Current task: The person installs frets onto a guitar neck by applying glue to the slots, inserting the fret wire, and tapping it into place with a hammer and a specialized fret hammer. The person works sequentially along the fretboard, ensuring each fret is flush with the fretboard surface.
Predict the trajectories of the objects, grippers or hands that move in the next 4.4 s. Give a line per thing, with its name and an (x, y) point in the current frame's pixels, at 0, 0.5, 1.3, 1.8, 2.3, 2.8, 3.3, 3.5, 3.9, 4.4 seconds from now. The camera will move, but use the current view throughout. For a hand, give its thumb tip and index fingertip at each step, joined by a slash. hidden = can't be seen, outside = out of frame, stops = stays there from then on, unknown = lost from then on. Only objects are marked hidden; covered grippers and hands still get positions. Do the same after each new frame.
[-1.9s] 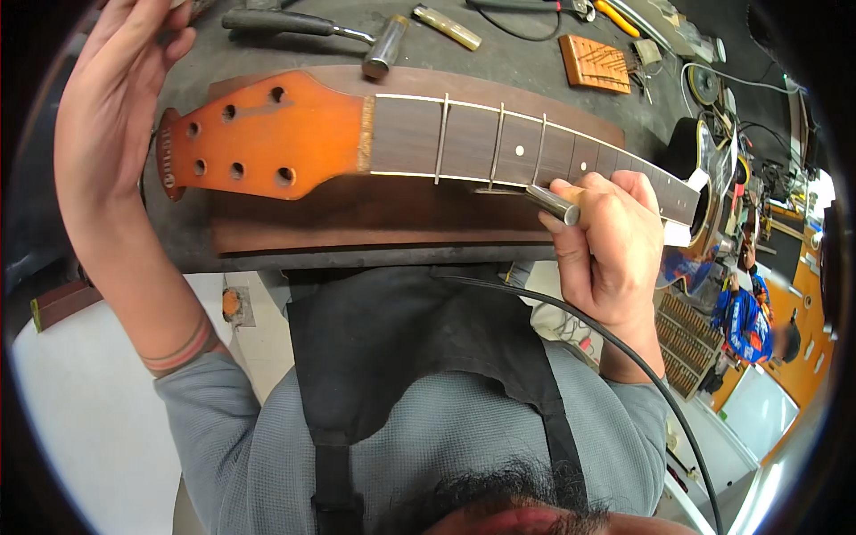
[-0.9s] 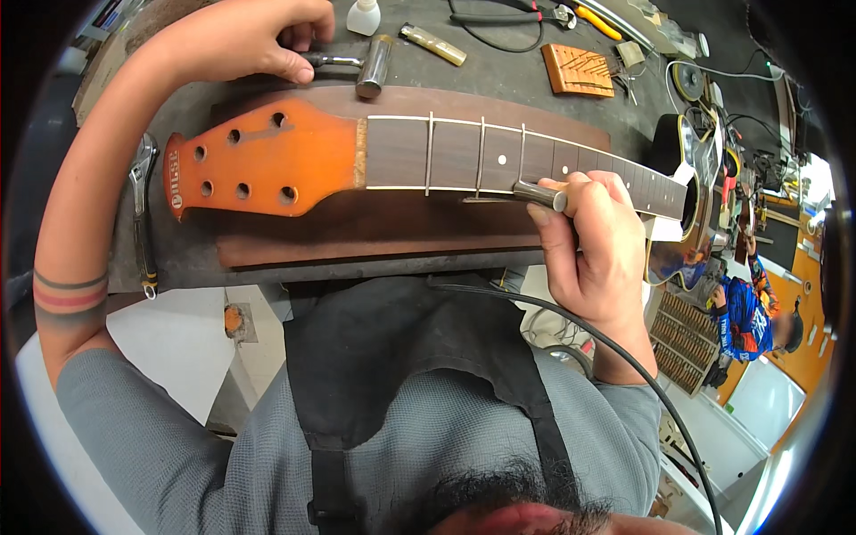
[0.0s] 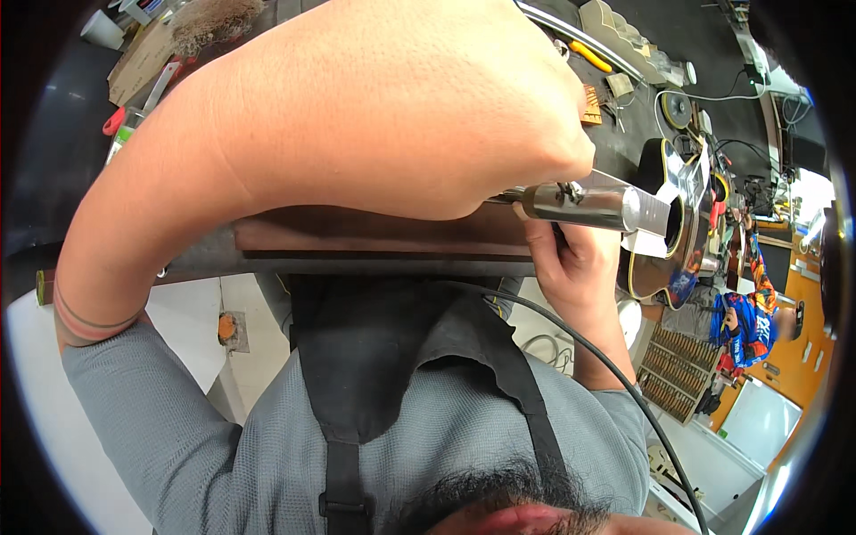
steel hammer with black grip: (568, 198) (578, 207) (559, 165) (307, 43) (287, 39) stops
small white glue bottle: (385, 41) (385, 41) (385, 41) (385, 41) (386, 40) (400, 28) (402, 41) (404, 55) (417, 122) (418, 175)
small fret hammer with blue handle: (508, 195) (515, 199) (526, 205) (525, 205) (525, 204) (524, 204) (525, 205) (524, 205) (523, 209) (531, 213)
left hand: (523, 157)/(521, 124) (510, 171)/(503, 143) (485, 119)/(479, 102) (300, 45)/(300, 39) (378, 51)/(392, 13) (406, 41)/(394, 24) (466, 40)/(451, 28) (449, 78)/(434, 61) (430, 157)/(424, 102) (431, 208)/(402, 138)
right hand: (524, 214)/(527, 209) (520, 220)/(518, 203) (520, 219)/(530, 200) (518, 215)/(545, 228) (518, 220)/(530, 209) (520, 220)/(530, 209) (517, 214)/(543, 230) (516, 210)/(545, 229) (519, 218)/(524, 202) (530, 222)/(540, 220)

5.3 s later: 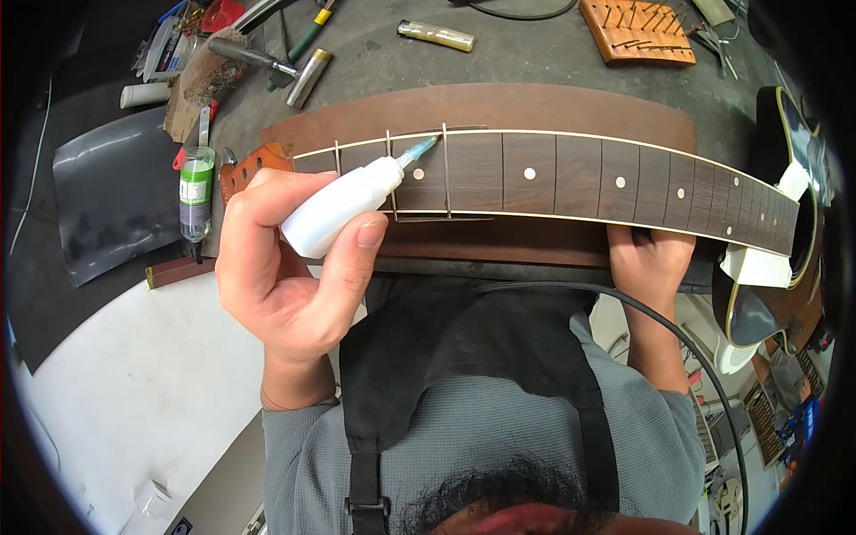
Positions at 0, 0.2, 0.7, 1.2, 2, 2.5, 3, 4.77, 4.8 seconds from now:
small white glue bottle: (348, 203) (349, 207) (357, 230) (364, 251) (373, 272) (346, 252) (368, 226) (380, 257) (379, 252)
left hand: (377, 215)/(323, 181) (376, 221)/(329, 186) (388, 239)/(336, 210) (393, 260)/(347, 236) (393, 281)/(352, 259) (368, 259)/(301, 234) (413, 228)/(339, 194) (401, 261)/(355, 254) (399, 258)/(351, 250)
right hand: (609, 201)/(622, 185) (609, 202)/(623, 185) (612, 197)/(627, 178) (618, 188)/(635, 168) (620, 181)/(639, 162) (617, 185)/(635, 166) (618, 195)/(632, 174) (615, 181)/(630, 159) (615, 181)/(631, 159)

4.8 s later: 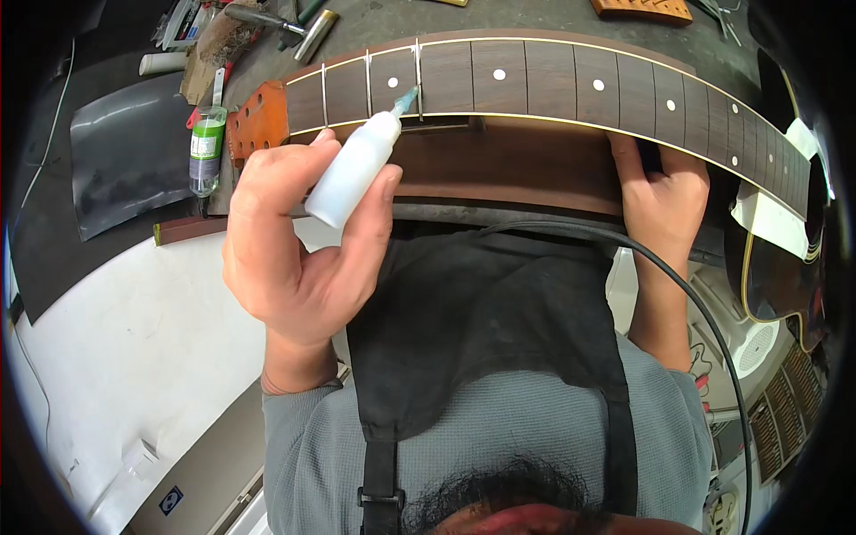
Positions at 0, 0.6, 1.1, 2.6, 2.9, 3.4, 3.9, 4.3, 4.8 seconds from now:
small white glue bottle: (356, 166) (358, 173) (357, 204) (156, 38) outside outside outside stops
left hand: (376, 173)/(321, 148) (388, 174)/(329, 150) (384, 202)/(331, 179) (181, 28)/outside outside outside outside (365, 224)/(328, 203) (331, 201)/(317, 210)
right hand: (614, 127)/(630, 106) (610, 124)/(630, 103) (611, 123)/(631, 102) (615, 195)/(648, 148) (742, 98)/(740, 65) outside unknown

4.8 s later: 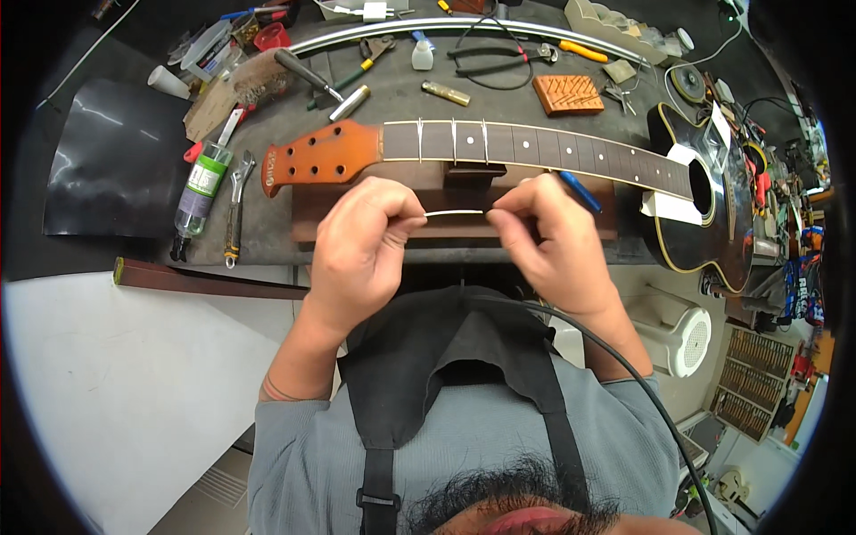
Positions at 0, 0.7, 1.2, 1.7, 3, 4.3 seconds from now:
short piece of fret wire: (455, 213) (461, 227) (466, 234) (453, 230) (462, 243) (456, 248)
adjustable wrench: (235, 207) (235, 207) (235, 207) (240, 182) (418, 262) (417, 269)
left hand: (418, 209)/(413, 212) (427, 226)/(419, 219) (429, 238)/(429, 229) (248, 192)/(230, 189) (421, 272)/(402, 278) (426, 279)/(420, 282)
right hand: (496, 217)/(510, 207) (487, 236)/(504, 225) (480, 249)/(484, 228) (463, 239)/(461, 225) (473, 250)/(472, 237) (471, 252)/(475, 242)

